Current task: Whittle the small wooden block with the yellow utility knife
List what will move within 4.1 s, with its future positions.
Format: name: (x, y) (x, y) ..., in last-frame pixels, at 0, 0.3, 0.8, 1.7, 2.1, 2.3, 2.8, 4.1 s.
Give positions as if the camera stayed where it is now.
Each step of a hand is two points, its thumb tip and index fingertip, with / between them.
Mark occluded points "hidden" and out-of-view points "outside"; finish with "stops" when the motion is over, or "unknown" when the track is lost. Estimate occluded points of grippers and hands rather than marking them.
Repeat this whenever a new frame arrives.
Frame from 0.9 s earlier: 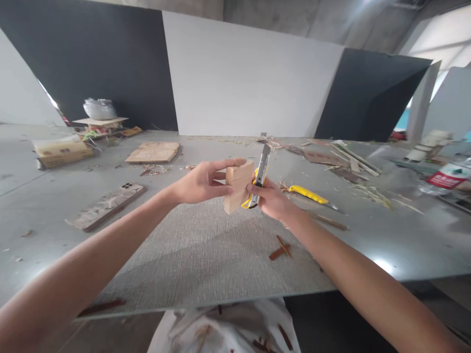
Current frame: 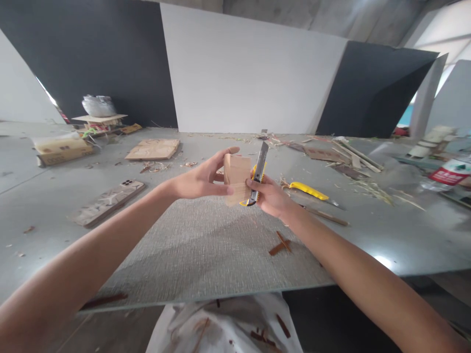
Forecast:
small wooden block: (237, 178) (231, 182) (224, 184) stops
yellow and black utility knife: (258, 177) (258, 174) (234, 197) stops
left hand: (233, 188)/(239, 149) (228, 176)/(230, 160) (222, 181)/(229, 170) (223, 182)/(231, 173) (223, 181)/(232, 172) (222, 181)/(230, 173) (224, 182)/(232, 177) (227, 182)/(233, 172)
right hand: (247, 180)/(244, 176) (251, 176)/(253, 178) (239, 200)/(231, 196) (234, 200)/(231, 199) (235, 200)/(231, 197) (238, 200)/(233, 197) (233, 201)/(229, 200) (235, 200)/(233, 201)

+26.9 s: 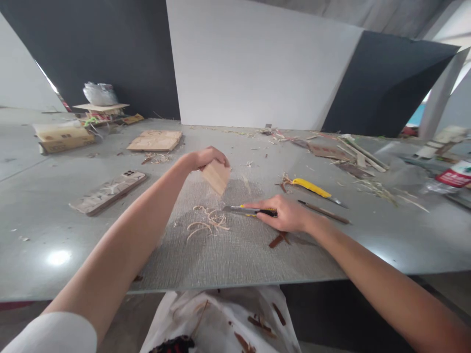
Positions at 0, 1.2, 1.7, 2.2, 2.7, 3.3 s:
small wooden block: (216, 177) (234, 172) (221, 187) stops
yellow and black utility knife: hidden (255, 168) (250, 189) (249, 192) (248, 190) (244, 197)
left hand: (225, 162)/(228, 166) (230, 173)/(236, 167) (211, 180)/(220, 181) stops

